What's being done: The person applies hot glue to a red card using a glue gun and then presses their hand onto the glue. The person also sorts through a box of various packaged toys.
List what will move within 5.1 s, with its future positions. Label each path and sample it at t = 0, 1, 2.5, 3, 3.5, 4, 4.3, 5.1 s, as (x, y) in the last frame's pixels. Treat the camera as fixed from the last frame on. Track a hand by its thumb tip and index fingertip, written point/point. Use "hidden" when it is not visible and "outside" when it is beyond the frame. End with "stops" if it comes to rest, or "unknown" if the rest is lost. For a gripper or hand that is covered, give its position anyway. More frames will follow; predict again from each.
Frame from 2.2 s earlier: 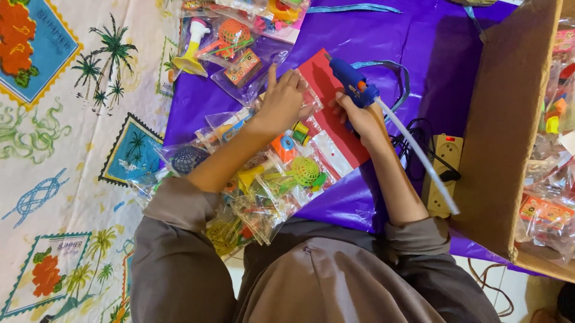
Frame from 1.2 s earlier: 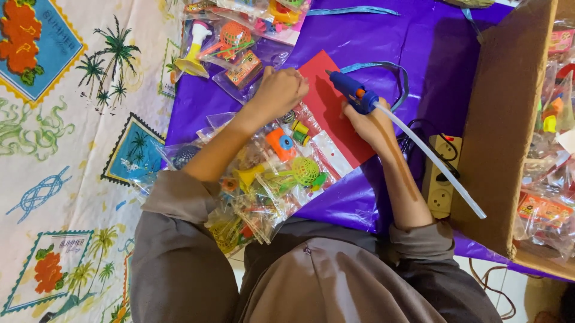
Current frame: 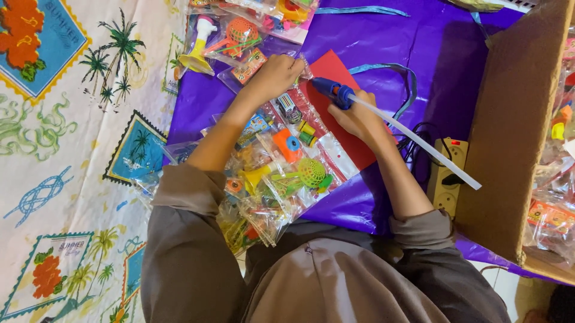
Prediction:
blue hot glue gun: (334, 92) (335, 97) (352, 94) (365, 105) (370, 107) (361, 104) (346, 101) (340, 100)
clear toy packet with beads and barcode: (270, 77) (271, 79) (280, 88) (292, 99) (291, 98) (287, 91) stops
left hand: (300, 62)/(283, 78) (300, 65)/(283, 80) (310, 78)/(298, 89) (319, 108)/(309, 88) (321, 107)/(311, 87) (316, 92)/(310, 90) (312, 82)/(308, 85) (313, 80)/(305, 83)
right hand: (335, 109)/(343, 113) (337, 114)/(352, 117) (344, 115)/(353, 107) (359, 122)/(371, 122) (366, 123)/(378, 132) (351, 123)/(364, 123) (339, 117)/(351, 117) (334, 115)/(347, 120)

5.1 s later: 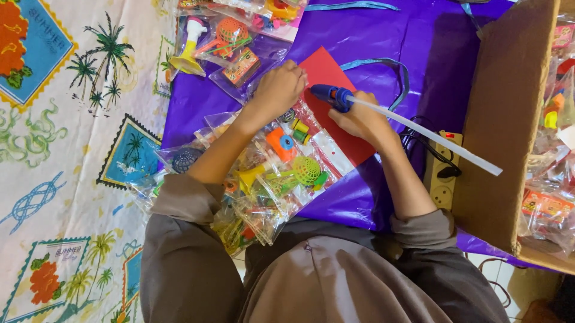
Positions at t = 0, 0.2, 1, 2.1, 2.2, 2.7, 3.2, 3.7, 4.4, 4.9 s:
blue hot glue gun: (333, 97) (333, 96) (334, 95) (372, 70) (372, 75) (361, 95) (361, 97) (361, 101) (363, 100) (348, 109)
clear toy packet with beads and barcode: (277, 90) (278, 89) (279, 90) (284, 94) (286, 97) (285, 96) (285, 96) (281, 95) (283, 98) (283, 91)
left hand: (306, 78)/(298, 81) (305, 79)/(300, 81) (305, 79)/(300, 82) (313, 87)/(305, 87) (316, 98)/(309, 89) (309, 119)/(306, 91) (311, 116)/(309, 92) (310, 106)/(308, 95) (312, 96)/(306, 100) (309, 88)/(309, 93)
right hand: (328, 112)/(342, 117) (327, 113)/(343, 115) (328, 112)/(345, 113) (360, 82)/(371, 95) (361, 87)/(364, 97) (348, 109)/(347, 125) (338, 104)/(339, 119) (343, 106)/(336, 122) (348, 107)/(345, 121) (338, 125)/(347, 128)

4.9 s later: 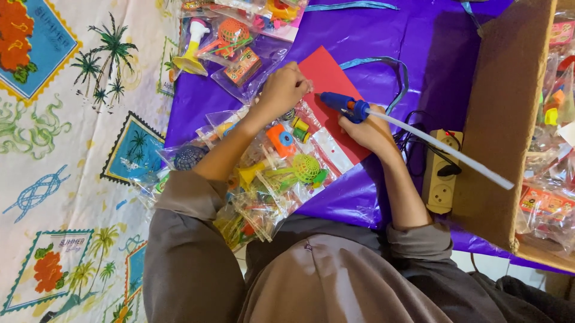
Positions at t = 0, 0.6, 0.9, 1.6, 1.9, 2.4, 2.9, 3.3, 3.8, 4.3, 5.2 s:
blue hot glue gun: (346, 107) (341, 105) (340, 105) (342, 106) (343, 106) (342, 104) (331, 86) (365, 85) (365, 94) (368, 98) (349, 109)
left hand: (308, 87)/(308, 91) (311, 81)/(299, 96) (311, 80)/(300, 95) (311, 80)/(299, 94) (311, 80)/(299, 95) (309, 85)/(305, 92) (311, 85)/(308, 93) (310, 97)/(308, 97) (313, 111)/(311, 95) (315, 101)/(314, 100) (315, 92)/(309, 94)
right hand: (336, 123)/(345, 126) (342, 120)/(353, 126) (341, 119)/(352, 126) (342, 121)/(353, 126) (342, 122)/(353, 127) (333, 121)/(348, 123) (331, 109)/(347, 100) (358, 100)/(363, 104) (354, 109)/(360, 124) (358, 112)/(363, 129) (339, 123)/(352, 125)

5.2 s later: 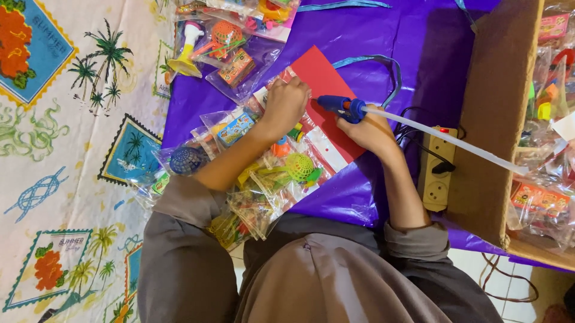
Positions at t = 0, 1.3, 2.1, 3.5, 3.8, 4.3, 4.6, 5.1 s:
blue hot glue gun: (343, 108) (339, 110) (339, 111) (329, 91) (362, 76) (358, 83) (358, 85) (347, 92)
left hand: (309, 91)/(304, 94) (310, 91)/(304, 94) (309, 92)/(303, 95) (306, 100)/(303, 101) (311, 103)/(309, 101) (311, 111)/(311, 101) (310, 115)/(311, 102) (304, 116)/(309, 101)
right hand: (333, 122)/(347, 123) (333, 124)/(347, 133) (331, 126)/(348, 134) (337, 112)/(350, 113) (349, 94)/(362, 91) (353, 93)/(364, 101) (354, 96)/(359, 99) (351, 113)/(354, 92)

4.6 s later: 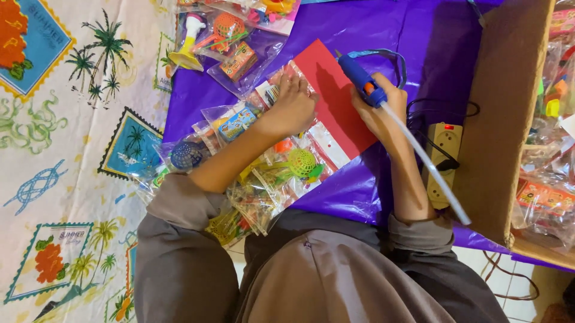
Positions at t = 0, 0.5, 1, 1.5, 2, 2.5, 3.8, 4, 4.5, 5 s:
blue hot glue gun: (362, 81) (352, 88) (347, 97) stops
cardboard box of packaged toys: (526, 124) (526, 124) (526, 124) (526, 124) (526, 124) (526, 124) (526, 124) (526, 124) outside outside
clear toy packet with beads and barcode: (279, 89) (279, 90) (280, 90) (277, 88) (280, 88) (281, 87) (287, 87) (285, 90) (290, 95) (290, 95)
left hand: (313, 111)/(314, 98) (307, 111)/(312, 96) (304, 108)/(312, 100) (295, 83)/(297, 76) (295, 91)/(293, 88) (297, 92)/(298, 71) (304, 97)/(302, 76) (303, 95)/(299, 75) (424, 161)/(473, 130) (467, 187)/(531, 161)
right hand: (359, 92)/(364, 95) (355, 109)/(358, 88) (363, 119)/(355, 91) (329, 115)/(316, 94) (318, 122)/(313, 99) (310, 123)/(315, 105) (334, 144)/(333, 130) (359, 153)/(357, 130) (501, 202)/(499, 173) (518, 212)/(519, 195)

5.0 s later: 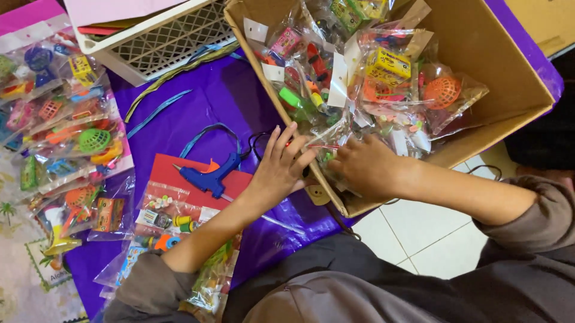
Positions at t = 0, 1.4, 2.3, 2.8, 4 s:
cardboard box of packaged toys: (386, 90) (377, 101) (371, 109) (369, 111) (373, 104)
clear packet with green toy and orange box: (352, 159) (352, 159) (337, 157) (336, 98) (330, 143)
left hand: (314, 182)/(316, 148) (318, 172)/(312, 155) (316, 176)/(311, 158) (316, 179)/(310, 161) (314, 164)/(308, 157)
right hand: (345, 180)/(338, 168) (339, 104)/(329, 97) (324, 150)/(321, 157) (351, 135)/(343, 134) (299, 87)/(300, 57)

